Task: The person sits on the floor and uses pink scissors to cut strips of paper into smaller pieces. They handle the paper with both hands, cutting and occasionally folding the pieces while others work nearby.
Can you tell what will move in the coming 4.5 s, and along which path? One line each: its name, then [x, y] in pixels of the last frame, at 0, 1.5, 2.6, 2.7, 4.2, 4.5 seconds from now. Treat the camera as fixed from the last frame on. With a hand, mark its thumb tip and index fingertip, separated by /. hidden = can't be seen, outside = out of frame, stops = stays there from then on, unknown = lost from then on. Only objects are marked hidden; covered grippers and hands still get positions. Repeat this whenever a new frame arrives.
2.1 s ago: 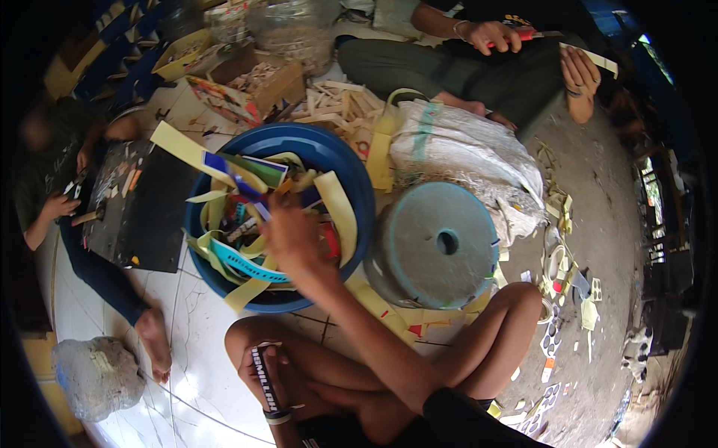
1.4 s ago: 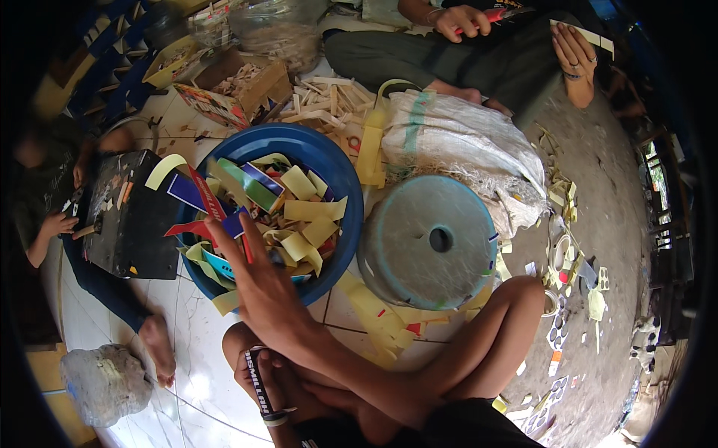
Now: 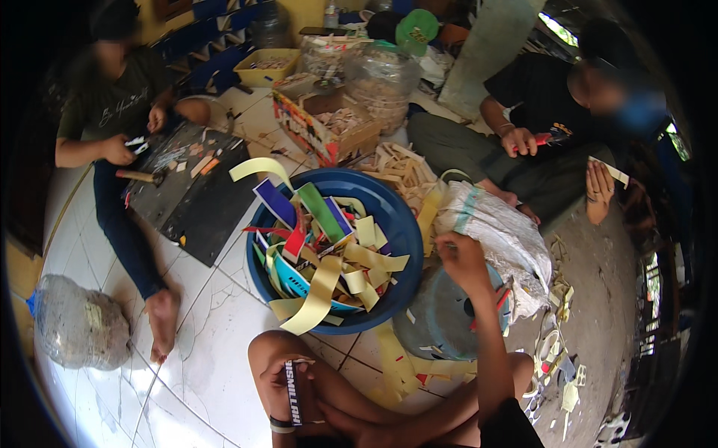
black BISMILLAH sticker-covered wooden piece: [293, 392] [291, 378] [345, 431] [354, 429] [347, 426] [352, 431]
pink-handled scissors: hidden hidden [415, 387] [392, 387] [375, 417] [405, 390]
orange and yellow paper strip: hidden hidden [407, 399] [400, 357] stops
left hand: [305, 364]/[303, 358] [303, 361]/[302, 359] [368, 412]/[363, 402] [387, 417]/[383, 402] [370, 409]/[366, 396] [377, 409]/[370, 396]
right hand: [444, 245]/[437, 239] [408, 217]/[411, 217] [431, 389]/[429, 386] [417, 394]/[414, 390] [369, 428]/[378, 405] [391, 414]/[402, 392]

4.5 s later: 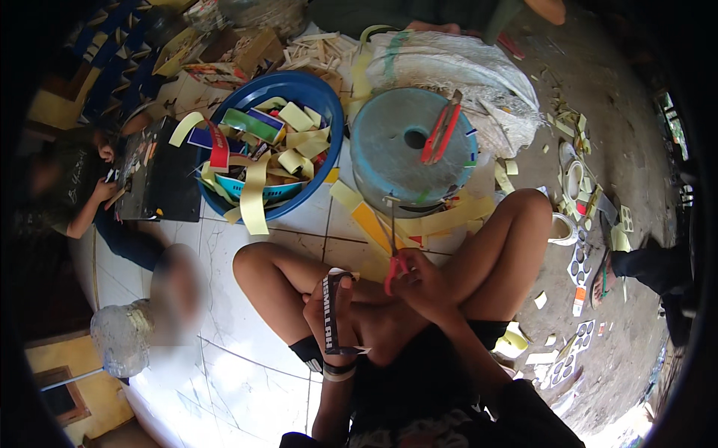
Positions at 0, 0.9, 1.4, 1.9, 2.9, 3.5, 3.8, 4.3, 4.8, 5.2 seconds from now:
black BISMILLAH sticker-covered wooden piece: [330, 314] [323, 329] [329, 332] [333, 334] [340, 335] [345, 336] [339, 333] [348, 332] [338, 333] [332, 330]
pink-handled scissors: [394, 255] [394, 307] [396, 303] [402, 303] [403, 304] [409, 304] [416, 303] [407, 300] stops
left hand: [347, 281]/[340, 270] [342, 294]/[343, 284] [335, 311]/[335, 292] [338, 311]/[343, 308] [345, 317]/[339, 298] [339, 316]/[346, 300] [336, 311]/[339, 298] [342, 316]/[344, 299] [345, 307]/[331, 281] [341, 303]/[328, 283]
right hand: [385, 287]/[394, 260] [416, 331]/[400, 296] [419, 318]/[402, 290] [425, 318]/[410, 294] [425, 317]/[411, 291] [434, 318]/[416, 291] [439, 316]/[422, 288] [431, 314]/[416, 286] stops

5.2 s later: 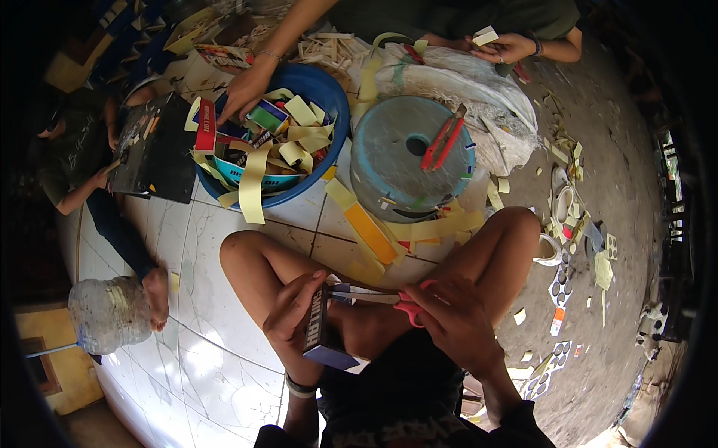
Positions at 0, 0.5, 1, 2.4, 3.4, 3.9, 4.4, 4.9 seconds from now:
black BISMILLAH sticker-covered wooden piece: [319, 323] [323, 315] [322, 302] [346, 295] [340, 265] [340, 266] [340, 267] [347, 267]
pink-handled scissors: [397, 299] [396, 301] [397, 298] [393, 314] [400, 297] [399, 299] [399, 302] [402, 308]
left hand: [330, 296]/[319, 274] [323, 297]/[316, 277] [323, 292]/[319, 283] [328, 294]/[325, 277] [337, 285]/[328, 276] [335, 284]/[327, 273] [338, 285]/[329, 276] [339, 287]/[332, 281]
right hand: [421, 314]/[409, 285] [419, 320]/[406, 289] [424, 314]/[411, 288] [413, 334]/[397, 306] [422, 313]/[414, 290] [421, 317]/[409, 294] [422, 319]/[412, 293] [421, 326]/[409, 303]

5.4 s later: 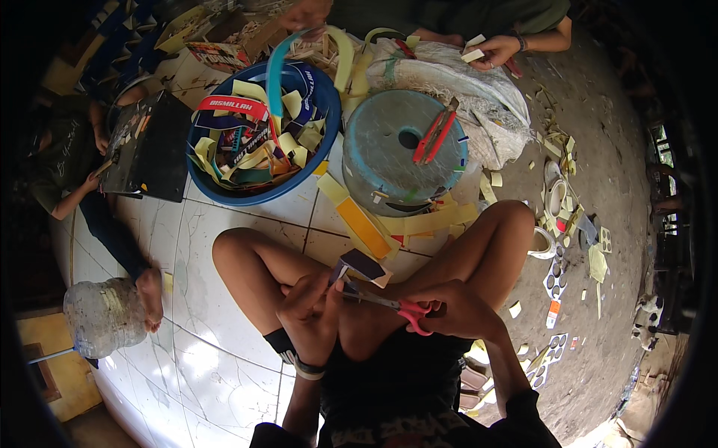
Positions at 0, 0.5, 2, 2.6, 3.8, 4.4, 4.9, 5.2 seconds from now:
black BISMILLAH sticker-covered wooden piece: [348, 270] [348, 266] [356, 275] [354, 271] [341, 267] [319, 278] [349, 285] [349, 287]
pink-handled scissors: [397, 305] [397, 305] [395, 304] [393, 303] [388, 306] stops
left hand: [337, 285]/[330, 274] [336, 286]/[331, 274] [337, 288]/[330, 275] [335, 285]/[330, 272] [333, 284]/[325, 275] [320, 286]/[317, 275] [328, 289]/[323, 270] [328, 290]/[323, 271]
right hand: [415, 322]/[400, 295] [421, 325]/[403, 297] [417, 320]/[401, 297] [410, 323]/[400, 297] [404, 324]/[397, 297] [397, 328]/[388, 303] [406, 327]/[395, 296] [408, 326]/[394, 295]

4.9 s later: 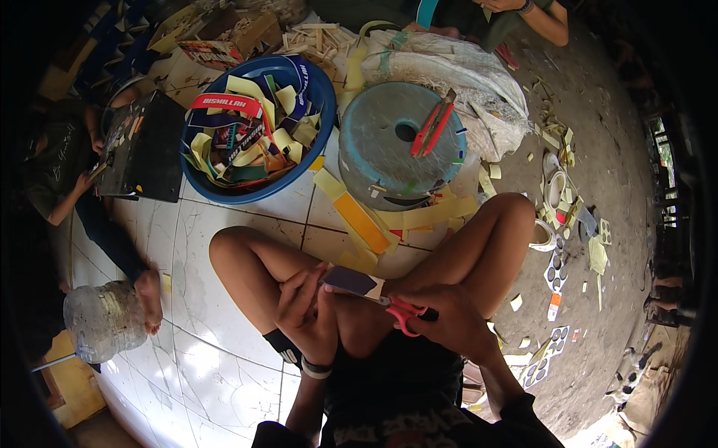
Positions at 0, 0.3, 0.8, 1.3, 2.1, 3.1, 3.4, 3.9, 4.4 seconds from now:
black BISMILLAH sticker-covered wooden piece: [348, 282] [348, 284] [349, 281] [323, 262] [340, 262] [367, 273] [341, 264] [338, 251] [368, 269]
pink-handled scissors: [387, 302] [386, 301] [389, 301] [419, 304] [444, 303] [465, 301] stops
left hand: [327, 287]/[321, 267] [327, 288]/[321, 268] [327, 287]/[322, 272] [316, 275]/[309, 270] [338, 280]/[330, 278] [355, 290]/[335, 271] [349, 308]/[327, 309] [354, 306]/[356, 295] [367, 326]/[369, 320]
right hand: [407, 324]/[395, 292] [409, 322]/[394, 291] [410, 320]/[395, 294] [433, 328]/[431, 292] [468, 298]/[464, 289] [374, 308]/[383, 249] [369, 304]/[378, 262] [380, 327]/[372, 307] [393, 352]/[380, 335]

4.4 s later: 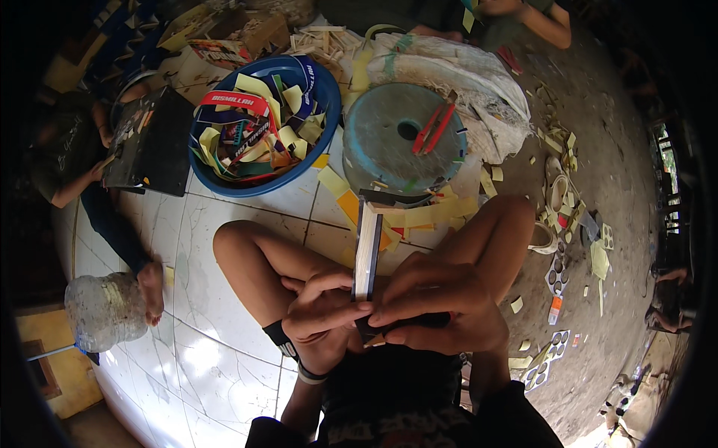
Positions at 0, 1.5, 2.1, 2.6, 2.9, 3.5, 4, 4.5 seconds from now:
black BISMILLAH sticker-covered wooden piece: [367, 258] [356, 263] [314, 241] [319, 235] [364, 235] [353, 237] [362, 235] [350, 234]
left hand: [365, 315]/[367, 308] [357, 307]/[356, 309] [329, 292]/[326, 284] [323, 284]/[322, 271] [340, 271]/[345, 252] [330, 278]/[331, 255] [355, 280]/[357, 271] [346, 283]/[347, 274]
right hand: [389, 340]/[376, 319] [408, 275]/[409, 271] [472, 172]/[473, 176] [461, 193]/[459, 181] [392, 274]/[394, 246] [367, 277]/[368, 267] [374, 272]/[368, 270] [361, 271]/[351, 250]

